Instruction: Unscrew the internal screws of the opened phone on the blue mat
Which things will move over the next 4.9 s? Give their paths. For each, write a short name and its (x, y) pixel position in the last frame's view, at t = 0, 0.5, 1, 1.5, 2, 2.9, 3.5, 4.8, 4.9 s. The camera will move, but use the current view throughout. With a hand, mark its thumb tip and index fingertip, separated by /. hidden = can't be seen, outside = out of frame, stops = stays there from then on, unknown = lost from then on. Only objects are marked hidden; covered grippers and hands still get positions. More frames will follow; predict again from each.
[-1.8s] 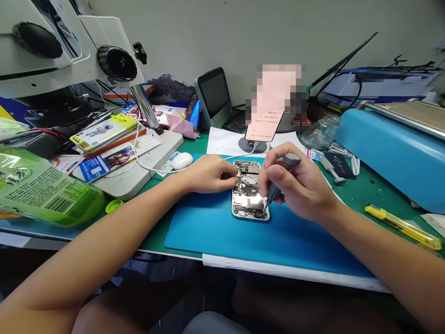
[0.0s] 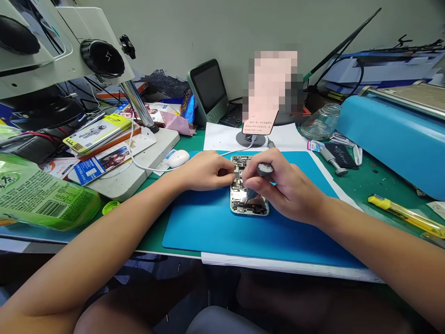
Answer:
left hand: (236, 178)/(222, 183) (235, 178)/(220, 182) (237, 176)/(219, 181) (237, 177)/(220, 181) (235, 181)/(225, 185) (233, 182)/(228, 186) (233, 182)/(229, 186) (239, 197)/(235, 199) (239, 197)/(235, 199)
right hand: (246, 182)/(250, 175) (244, 189)/(235, 174) (256, 190)/(233, 178) (257, 188)/(239, 176) (250, 183)/(241, 163) (252, 187)/(239, 169) (251, 186)/(239, 169) (250, 183)/(244, 167) (250, 183)/(244, 167)

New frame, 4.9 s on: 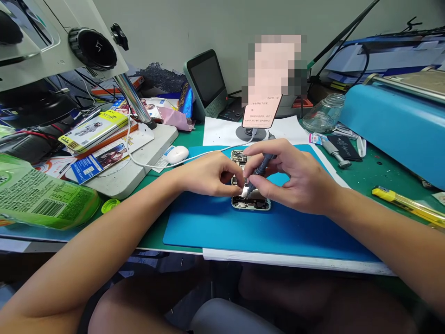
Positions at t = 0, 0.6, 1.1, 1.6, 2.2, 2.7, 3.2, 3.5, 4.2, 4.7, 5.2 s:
dark gray precision screwdriver: (258, 173) (259, 172) (259, 170) (261, 168) (263, 167) (267, 163) (252, 171) (250, 172) (257, 171) (251, 171) (255, 166)
left hand: (241, 192)/(236, 194) (244, 197)/(237, 196) (243, 198)/(240, 196) (243, 196)/(241, 200) (246, 199)/(240, 201) (244, 192)/(241, 195) (239, 180)/(228, 180) (235, 177)/(220, 174) (229, 181)/(219, 181) stops
right hand: (251, 177)/(245, 161) (253, 176)/(244, 160) (252, 177)/(243, 160) (253, 176)/(245, 159) (254, 176)/(248, 157) (258, 169)/(256, 149) (247, 178)/(241, 160) (246, 178)/(238, 158) (250, 178)/(243, 161) (246, 178)/(236, 158) (249, 173)/(242, 146)

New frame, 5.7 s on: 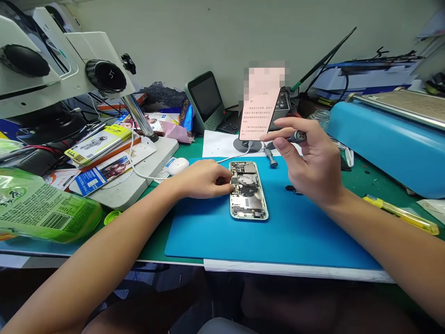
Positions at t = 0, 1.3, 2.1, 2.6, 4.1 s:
dark gray precision screwdriver: (295, 138) (248, 179) (224, 164) (208, 167) (205, 153)
dark gray precision screwdriver: (270, 157) (270, 157) (270, 157) (273, 156) (282, 144)
left hand: (234, 187)/(218, 191) (253, 185)/(246, 169) (223, 155)/(223, 155) (209, 154)/(208, 156) (202, 140)/(204, 144)
right hand: (275, 140)/(274, 125) (245, 176)/(232, 168) (253, 159)/(246, 148) (275, 148)/(268, 149) (274, 137)/(269, 130)

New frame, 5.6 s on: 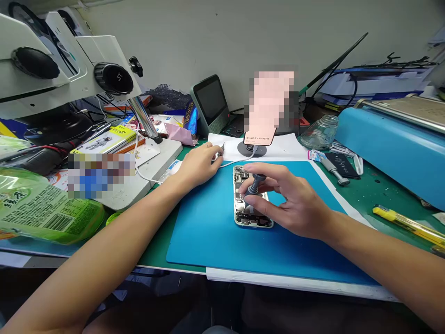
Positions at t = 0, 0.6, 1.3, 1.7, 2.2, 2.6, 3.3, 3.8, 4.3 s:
dark gray precision screwdriver: (253, 189) (257, 191) (263, 194) (257, 194) (255, 193) (255, 195) (258, 194) (257, 186) (261, 180)
left hand: (220, 157)/(222, 156) (224, 160)/(223, 159) (224, 160)/(223, 158) (223, 159)/(223, 158) (224, 159)/(224, 158) (224, 159)/(224, 158) (224, 160)/(225, 158) (224, 158)/(225, 157) (237, 176)/(238, 178)
right hand: (249, 198)/(241, 173) (252, 201)/(241, 178) (251, 204)/(247, 184) (250, 200)/(246, 185) (251, 201)/(243, 180) (259, 197)/(245, 182) (258, 202)/(249, 181) (252, 193)/(246, 170) (256, 184)/(258, 161)

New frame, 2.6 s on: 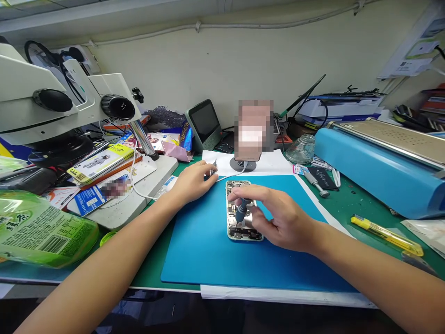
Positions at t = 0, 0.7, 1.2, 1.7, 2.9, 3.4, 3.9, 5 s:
dark gray precision screwdriver: (241, 210) (245, 208) (244, 201) (247, 196) (272, 162) (271, 169) (269, 170) (265, 174)
left hand: (216, 175)/(216, 174) (216, 175)/(217, 174) (216, 174)/(217, 172) (228, 191)/(229, 193) (205, 162)/(207, 166) (203, 163)/(204, 167) (220, 190)/(221, 192) (250, 217)/(253, 219)
right hand: (246, 211)/(232, 198) (246, 215)/(236, 198) (241, 208)/(234, 188) (244, 199)/(243, 179) (266, 162)/(268, 143) (262, 165)/(262, 146) (259, 167)/(260, 150) (257, 170)/(255, 153)

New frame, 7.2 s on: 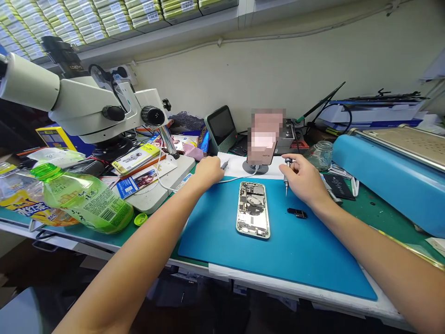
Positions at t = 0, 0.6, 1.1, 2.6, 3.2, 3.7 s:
dark gray precision screwdriver: (287, 175) (286, 176) (284, 177) (278, 179) (255, 196) (257, 191)
left hand: (224, 172)/(218, 166) (217, 171)/(212, 166) (223, 169)/(219, 166) (237, 220)/(241, 219) (234, 228)/(236, 224) (235, 228)/(236, 222)
right hand: (281, 166)/(280, 158) (280, 167)/(278, 160) (278, 168)/(277, 161) (270, 172)/(269, 161) (247, 195)/(249, 179) (251, 189)/(255, 175)

